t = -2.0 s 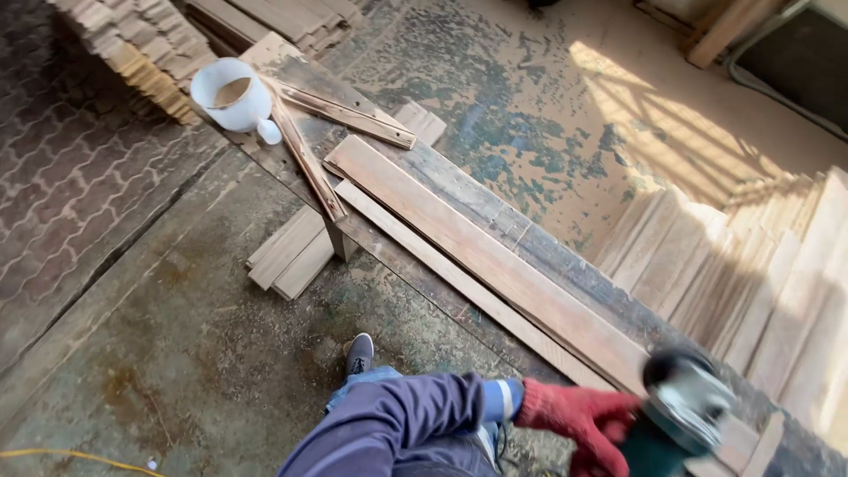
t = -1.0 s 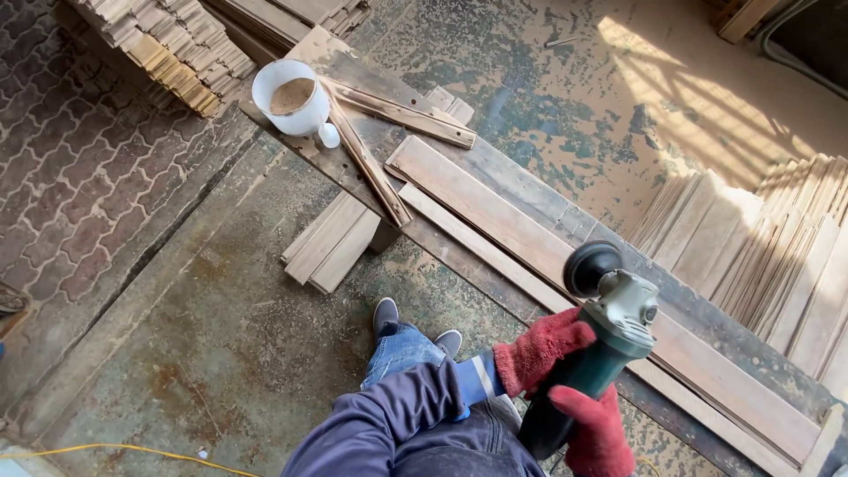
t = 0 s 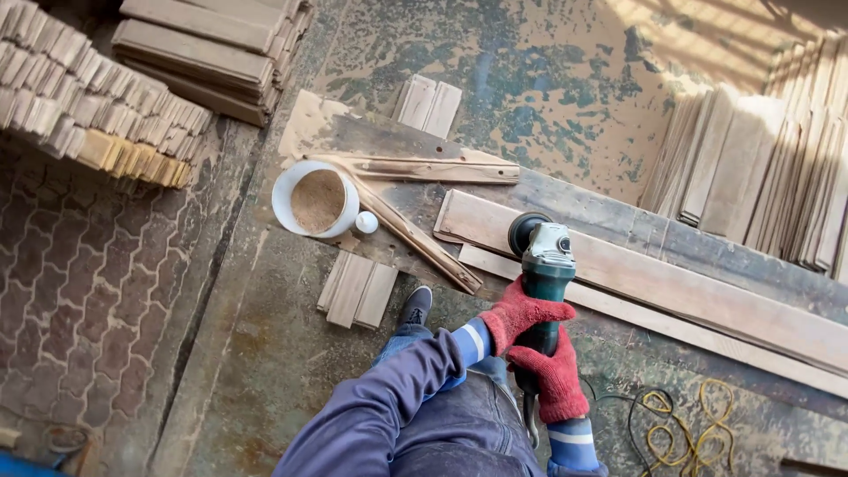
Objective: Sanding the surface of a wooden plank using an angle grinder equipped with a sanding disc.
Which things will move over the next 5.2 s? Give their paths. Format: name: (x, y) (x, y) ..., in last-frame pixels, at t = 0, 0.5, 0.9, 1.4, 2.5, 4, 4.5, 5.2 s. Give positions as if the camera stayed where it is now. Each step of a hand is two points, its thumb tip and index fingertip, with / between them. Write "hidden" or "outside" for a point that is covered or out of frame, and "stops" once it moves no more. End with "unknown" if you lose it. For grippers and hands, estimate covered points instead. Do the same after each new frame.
teal and silver angle grinder: (543, 285) (556, 286) (552, 282) (510, 265) (510, 263) (551, 271) (479, 256) (465, 257)
left hand: (566, 315)/(554, 286) (574, 316)/(560, 290) (570, 312)/(556, 285) (531, 290)/(519, 267) (531, 285)/(513, 265) (569, 299)/(556, 283) (502, 277)/(490, 265) (490, 273)/(477, 264)
right hand: (518, 356)/(528, 331) (525, 344)/(535, 328) (523, 341)/(532, 325) (492, 328)/(501, 311) (485, 327)/(506, 311) (526, 337)/(534, 318) (464, 324)/(480, 306) (450, 324)/(471, 304)

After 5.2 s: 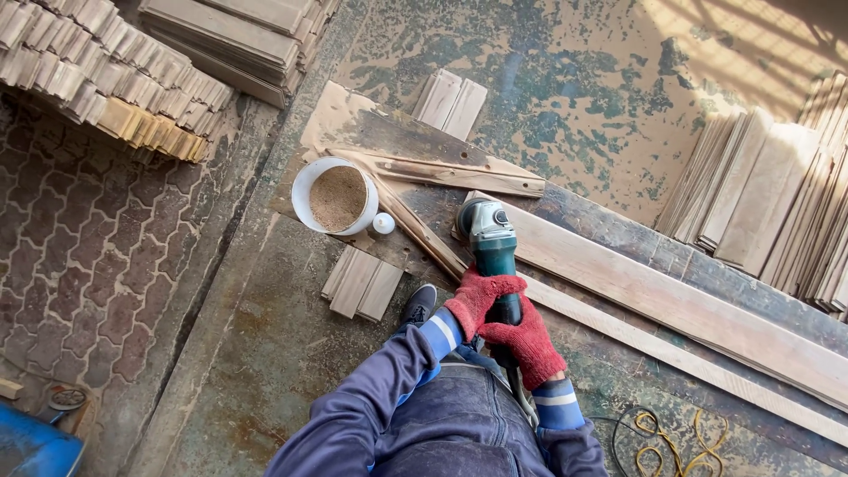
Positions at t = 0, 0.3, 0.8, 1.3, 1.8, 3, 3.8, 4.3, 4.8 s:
teal and silver angle grinder: (494, 261) (512, 266) (522, 267) (518, 253) (551, 281) (555, 276) (517, 264) (538, 280) (497, 262)
left hand: (519, 279)/(505, 267) (533, 294)/(521, 275) (542, 295)/(532, 278) (543, 278)/(526, 264) (568, 312)/(557, 293) (578, 305)/(563, 288) (540, 293)/(530, 276) (556, 308)/(544, 290) (516, 289)/(506, 272)
right hand: (475, 328)/(496, 308) (495, 334)/(504, 317) (503, 334)/(511, 316) (495, 321)/(516, 304) (523, 345)/(532, 329) (532, 340)/(543, 322) (502, 335)/(512, 305) (511, 344)/(519, 324) (478, 330)/(488, 309)

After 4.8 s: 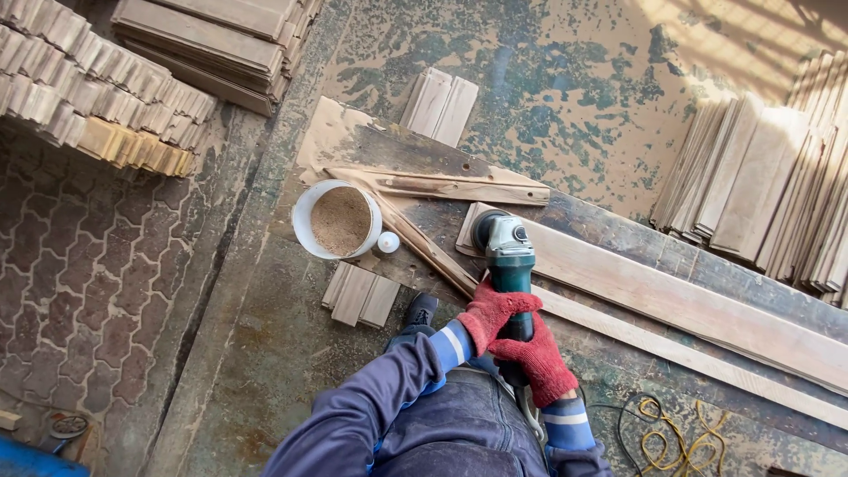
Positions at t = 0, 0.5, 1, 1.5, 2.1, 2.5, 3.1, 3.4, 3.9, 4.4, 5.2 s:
teal and silver angle grinder: (510, 276) (544, 286) (513, 266) (587, 287) (561, 287) (494, 262) (575, 284) (518, 264) (638, 307) (645, 310) (598, 284)
left hand: (531, 304)/(519, 284) (564, 317)/(551, 295) (537, 291)/(522, 277) (605, 316)/(589, 295) (581, 317)/(569, 298) (523, 284)/(507, 271) (599, 314)/(577, 291) (564, 285)/(530, 272) (664, 335)/(637, 312) (668, 338)/(651, 322) (626, 306)/(600, 290)
right hand: (494, 347)/(503, 323) (520, 354)/(529, 333) (497, 336)/(512, 316) (555, 352)/(565, 336) (536, 352)/(544, 332) (480, 333)/(500, 304) (538, 343)/(556, 328) (501, 331)/(519, 302) (608, 368)/(621, 352) (616, 372)/(618, 352) (578, 352)/(590, 330)

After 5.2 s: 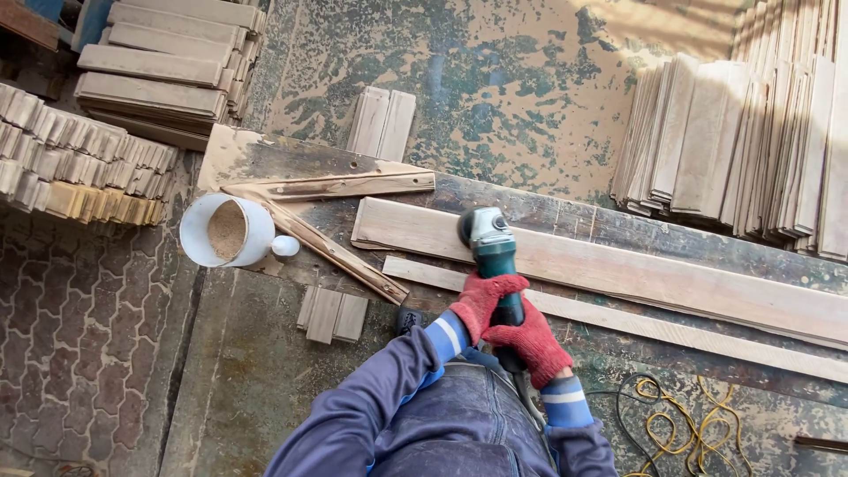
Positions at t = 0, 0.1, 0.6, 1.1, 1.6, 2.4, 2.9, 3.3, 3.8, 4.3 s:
teal and silver angle grinder: (496, 265) (534, 275) (571, 289) (446, 268) (551, 301) (534, 294) (499, 285) (481, 289) (557, 296) (440, 258)
left hand: (526, 282)/(509, 271) (560, 296)/(546, 283) (592, 314)/(580, 301) (471, 279)/(461, 273) (571, 319)/(566, 306) (551, 309)/(545, 300) (528, 301)/(515, 289) (503, 303)/(499, 297) (576, 311)/(567, 300) (481, 267)/(462, 261)
right hand: (477, 338)/(496, 313) (516, 344)/(528, 323) (546, 355)/(551, 339) (429, 341)/(446, 308) (523, 365)/(532, 345) (512, 364)/(519, 342) (486, 361)/(498, 331) (478, 365)/(485, 326) (530, 363)/(536, 344) (423, 331)/(444, 304)

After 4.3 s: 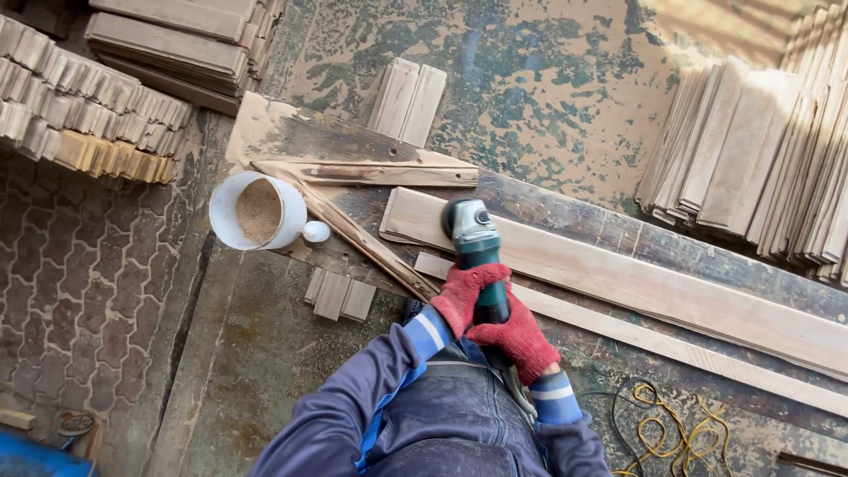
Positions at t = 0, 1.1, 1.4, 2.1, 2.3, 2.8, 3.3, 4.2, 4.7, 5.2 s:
teal and silver angle grinder: (480, 260) (607, 323) (536, 290) (532, 285) (609, 323) (605, 325) (565, 319) (548, 316) (574, 313) (583, 314)
left hand: (521, 272)/(498, 262) (631, 344)/(619, 328) (558, 307)/(552, 295) (564, 304)/(541, 287) (632, 342)/(621, 324) (630, 347)/(621, 335) (589, 342)/(579, 326) (570, 337)/(562, 320) (598, 330)/(590, 316) (603, 335)/(595, 318)
right hand: (459, 335)/(481, 307) (572, 388)/(578, 367) (516, 361)/(523, 339) (506, 357)/(526, 338) (574, 385)/(580, 366) (576, 393)/(582, 366) (539, 392)/(545, 365) (522, 386)/(532, 361) (549, 381)/(557, 355) (550, 380)/(557, 360)

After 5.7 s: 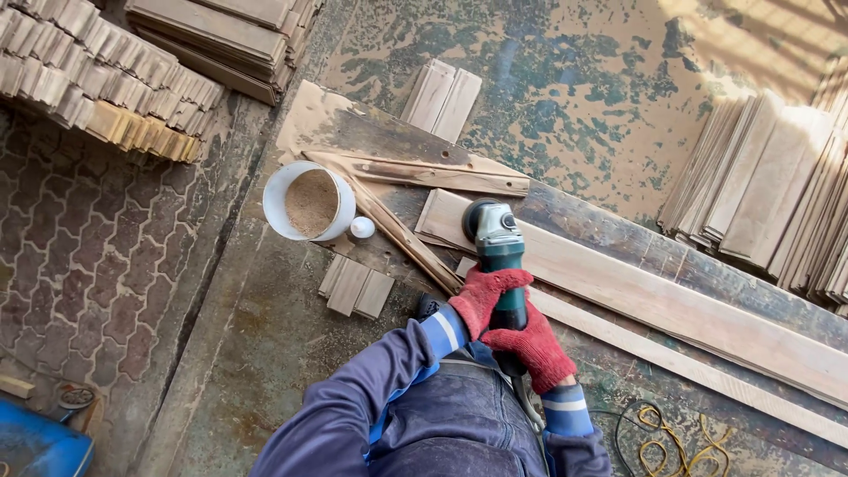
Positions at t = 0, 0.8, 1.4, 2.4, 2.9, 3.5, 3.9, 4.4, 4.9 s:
teal and silver angle grinder: (502, 264) (571, 306) (612, 311) (594, 305) (651, 345) (650, 355) (603, 335) (583, 323) (660, 347)
left hand: (527, 279)/(515, 269) (595, 325)/(579, 306) (654, 332)/(615, 313) (620, 322)/(610, 315) (679, 368)/(662, 351) (676, 380)/(661, 360) (634, 359)/(621, 343) (617, 344)/(599, 331) (687, 371)/(669, 352)
right hand: (481, 339)/(498, 315) (528, 361)/(550, 349) (586, 373)/(600, 360) (588, 375)/(585, 343) (618, 404)/(617, 385) (611, 414)/(613, 396) (580, 402)/(585, 375) (564, 392)/(573, 366) (618, 401)/(617, 387)

